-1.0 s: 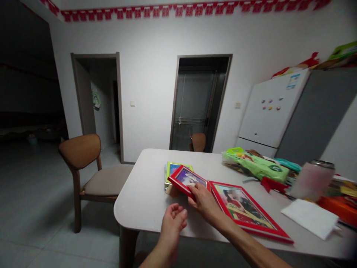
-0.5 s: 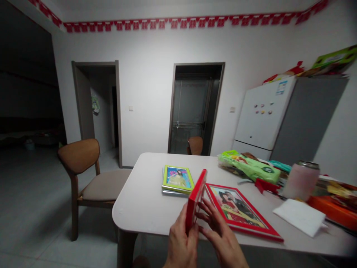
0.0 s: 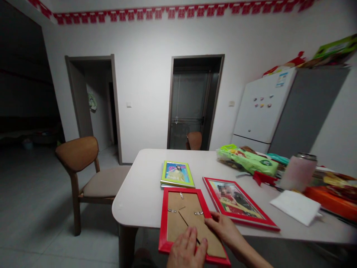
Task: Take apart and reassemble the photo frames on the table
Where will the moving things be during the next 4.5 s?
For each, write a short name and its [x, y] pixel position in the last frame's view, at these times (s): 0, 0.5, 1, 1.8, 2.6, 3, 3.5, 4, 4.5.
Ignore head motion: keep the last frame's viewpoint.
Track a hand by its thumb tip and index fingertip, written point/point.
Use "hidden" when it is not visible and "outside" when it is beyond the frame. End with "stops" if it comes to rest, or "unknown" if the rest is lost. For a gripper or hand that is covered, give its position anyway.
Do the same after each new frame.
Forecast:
small red photo frame: [189, 222] [187, 216] [186, 215] [185, 214] [187, 217] [188, 223] [187, 216] [188, 211] [189, 216]
brown backing board of the red frame: [187, 221] [186, 214] [183, 214] [184, 212] [184, 215] [173, 200] [143, 208] [140, 208] [140, 208]
purple photo with cream backing sheet: hidden hidden hidden hidden hidden hidden [186, 215] [186, 207] [161, 206]
left hand: [201, 250]/[205, 240] [194, 244]/[193, 222] [169, 227]/[167, 206] [167, 227]/[166, 206] [169, 224]/[166, 205] [160, 201]/[158, 192] [130, 208]/[130, 198] [201, 231]/[195, 203] [149, 212]/[145, 195]
right hand: [205, 219]/[198, 214] [201, 209]/[196, 207] [187, 198]/[184, 198] [173, 204]/[170, 203] [193, 218]/[188, 205] [181, 203]/[178, 193] [206, 214]/[203, 202] [200, 201]/[203, 187] [207, 208]/[205, 199]

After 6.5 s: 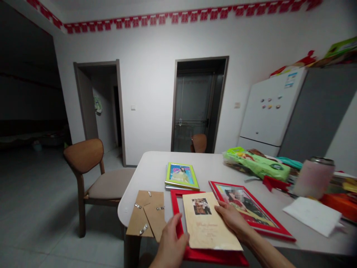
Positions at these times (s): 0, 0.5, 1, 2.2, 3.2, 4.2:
brown backing board of the red frame: [148, 214] [148, 214] [148, 214] [198, 218] [200, 218] [194, 217]
purple photo with cream backing sheet: [208, 220] [199, 216] [196, 220] hidden hidden hidden
left hand: [186, 233]/[182, 213] [193, 260]/[189, 227] [195, 264]/[190, 231] [193, 246]/[190, 223] [201, 262]/[194, 230] [197, 264]/[190, 226]
right hand: [214, 206]/[206, 202] [206, 203]/[202, 203] [204, 208]/[207, 208] [218, 238]/[209, 224] [213, 217]/[207, 215] [185, 217]/[181, 219]

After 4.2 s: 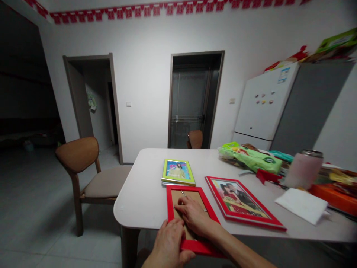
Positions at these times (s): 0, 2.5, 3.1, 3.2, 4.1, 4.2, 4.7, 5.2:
small red photo frame: [191, 216] [239, 196] stops
lime green photo frame: [178, 171] [178, 171] [177, 187] [178, 192] [190, 222] stops
blue photo with cream backing sheet: [178, 170] [178, 170] [177, 185] [178, 190] hidden hidden hidden hidden
left hand: [193, 260]/[186, 223] [193, 198]/[187, 191] [172, 191]/[170, 188] [173, 196]/[170, 191] [211, 253]/[213, 247] [211, 254]/[214, 248] [174, 227]/[171, 206] [170, 229]/[170, 206]
right hand: [181, 214]/[178, 216] [206, 184]/[203, 177] [182, 209]/[178, 198] [182, 205]/[180, 190] [211, 220]/[204, 214] [210, 220]/[205, 214] [203, 212]/[198, 211] [171, 213]/[171, 217]

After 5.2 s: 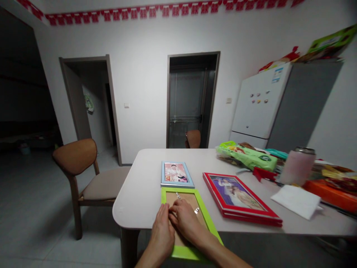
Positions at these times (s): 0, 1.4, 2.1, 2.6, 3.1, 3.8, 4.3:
lime green photo frame: [187, 220] [187, 217] [190, 221] [188, 218] [189, 216] [191, 207] [188, 217]
brown backing board of the green frame: [187, 220] [186, 218] [176, 208] [141, 211] [133, 212] stops
blue photo with cream backing sheet: hidden hidden hidden [183, 215] [183, 215] [182, 197] [159, 213]
left hand: [169, 229]/[169, 205] [167, 226]/[168, 202] [169, 205]/[166, 192] [132, 207]/[133, 198] [185, 244]/[176, 219] [191, 222]/[186, 193] [145, 224]/[143, 206]
right hand: [169, 213]/[169, 217] [189, 236]/[186, 236] [183, 210]/[178, 206] [202, 212]/[201, 201] [205, 206]/[205, 193] [199, 192]/[201, 179] [206, 209]/[204, 200]

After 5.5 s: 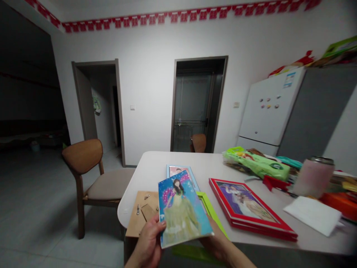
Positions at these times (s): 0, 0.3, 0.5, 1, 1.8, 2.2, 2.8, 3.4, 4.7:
brown backing board of the green frame: [144, 212] [144, 212] [144, 212] [144, 212] [144, 212] [149, 212] [191, 218] [198, 220] [199, 219]
blue photo with cream backing sheet: [182, 209] [221, 228] [235, 225] [199, 218] [195, 220] [196, 220] hidden hidden hidden
left hand: [171, 223]/[175, 213] [201, 240]/[209, 236] [205, 242]/[207, 242] [184, 233]/[184, 222] [181, 255]/[183, 228] [136, 236]/[140, 214] [185, 244]/[185, 221] [197, 264]/[190, 234] [193, 263]/[188, 227]

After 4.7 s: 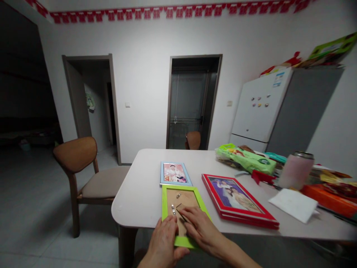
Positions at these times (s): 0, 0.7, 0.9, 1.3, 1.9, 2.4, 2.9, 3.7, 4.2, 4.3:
lime green photo frame: [185, 214] [183, 215] [183, 215] [183, 214] [187, 214] [209, 194] [242, 189] [238, 192] stops
light blue photo frame: [175, 173] [175, 173] [175, 173] [175, 173] [175, 173] [175, 173] [175, 173] [177, 185] [177, 196] [179, 183]
left hand: [184, 255]/[180, 221] [184, 256]/[182, 227] [183, 258]/[181, 226] [184, 258]/[180, 224] [186, 236]/[189, 232] [210, 209]/[203, 200] [225, 200]/[220, 188] [185, 211]/[181, 195] [185, 216]/[189, 196] [176, 200]/[174, 183]
right hand: [185, 223]/[178, 215] [177, 214]/[168, 214] [177, 205]/[171, 203] [177, 193]/[177, 195] [191, 187]/[190, 192] [207, 210]/[196, 209] [255, 188]/[252, 182] [199, 207]/[192, 196] [201, 209]/[197, 196] [192, 206]/[188, 193]

